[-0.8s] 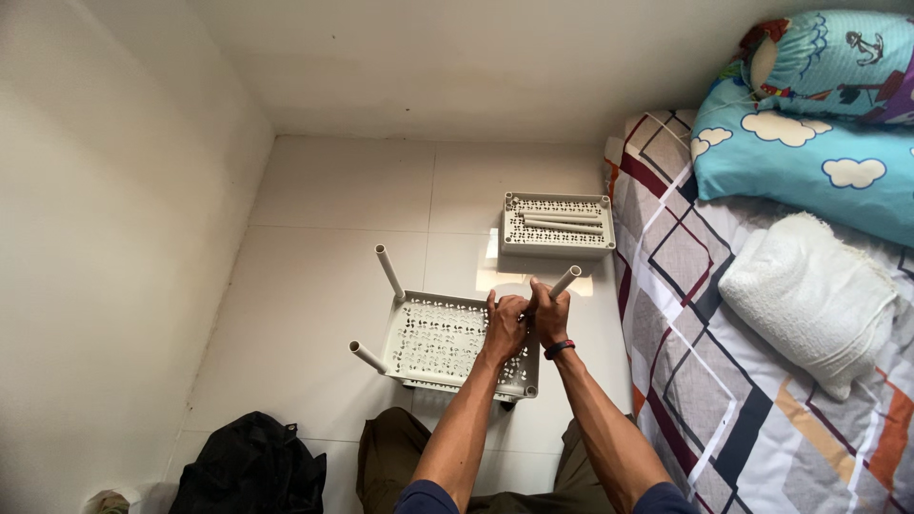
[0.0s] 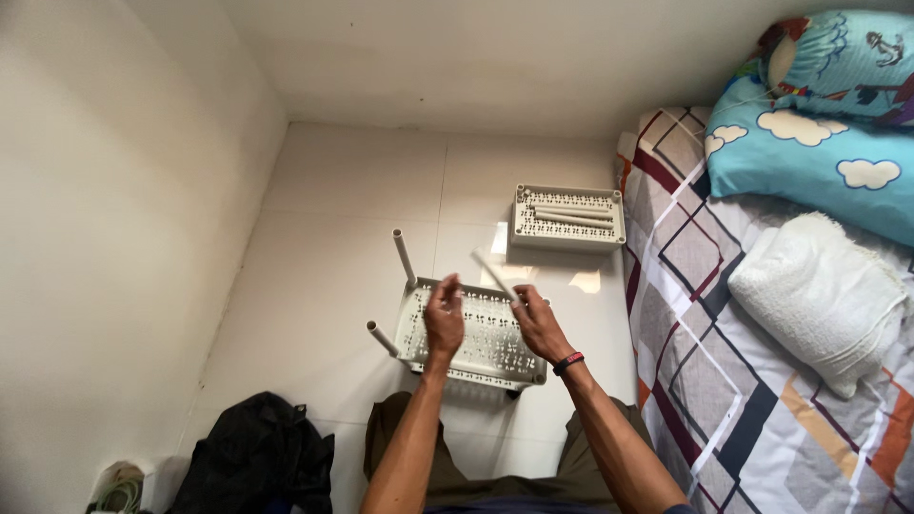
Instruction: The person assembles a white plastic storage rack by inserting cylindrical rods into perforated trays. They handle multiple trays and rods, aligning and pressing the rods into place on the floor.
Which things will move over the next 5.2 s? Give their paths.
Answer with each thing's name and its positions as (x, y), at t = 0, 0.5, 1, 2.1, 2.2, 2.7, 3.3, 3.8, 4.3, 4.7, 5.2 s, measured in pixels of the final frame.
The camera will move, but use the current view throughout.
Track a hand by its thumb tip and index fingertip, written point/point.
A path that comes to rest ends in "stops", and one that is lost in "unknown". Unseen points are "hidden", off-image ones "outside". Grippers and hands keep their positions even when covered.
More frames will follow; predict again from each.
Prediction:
white plastic rod: (498, 281) (475, 348) (474, 360) stops
white plastic rod: (384, 340) (384, 340) (384, 340) (385, 342) (381, 343) (385, 342) (382, 340) (393, 338) (398, 340) (404, 340) (405, 341)
white perforated tray with wheels: (471, 334) (471, 334) (471, 334) (471, 334) (471, 334) (478, 332) (473, 327) (482, 322) stops
left hand: (460, 291)/(458, 276) (453, 343)/(460, 337) (449, 349)/(457, 343) (399, 353)/(389, 339) (397, 352)/(390, 334) (398, 359)/(401, 337) (399, 355)/(404, 329) (409, 352)/(414, 335) (409, 356)/(417, 335) (419, 354)/(425, 352) (415, 356)/(423, 345)
right hand: (515, 302)/(515, 296) (491, 349)/(487, 341) (497, 349)/(490, 347) (388, 343)/(384, 322) (377, 339)/(374, 333) (378, 318)/(396, 345) (379, 324)/(393, 343) (385, 321)/(405, 344) (392, 321)/(411, 347) (393, 337)/(417, 352) (399, 326)/(416, 352)

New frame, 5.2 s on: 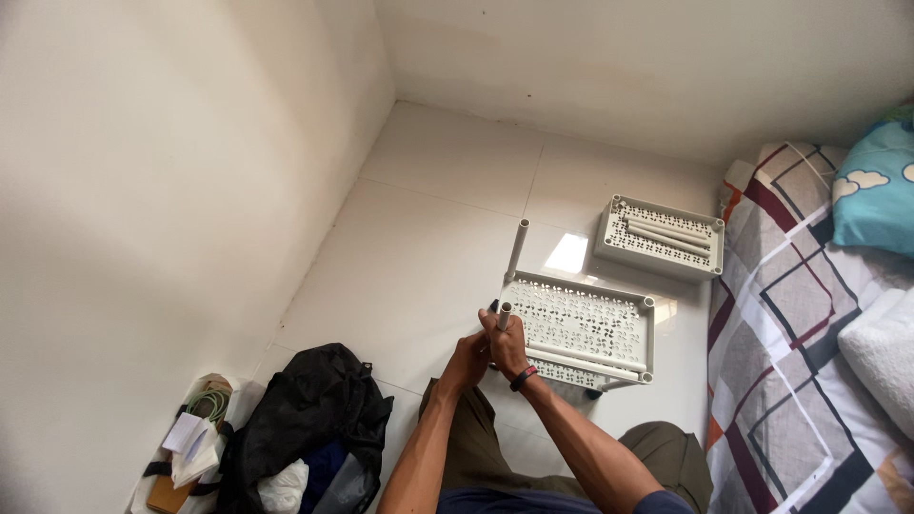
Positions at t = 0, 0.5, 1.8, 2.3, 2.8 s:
white plastic rod: (501, 326) (503, 328) (508, 319) (538, 294) (561, 328)
left hand: (491, 344)/(499, 335) (493, 342)/(502, 328) (498, 347)/(503, 340) (499, 339)/(496, 322) (524, 328)/(528, 314)
right hand: (484, 312)/(496, 340) (488, 315)/(497, 341) (486, 313)/(501, 334) (523, 297)/(530, 310) (575, 331)/(574, 327)

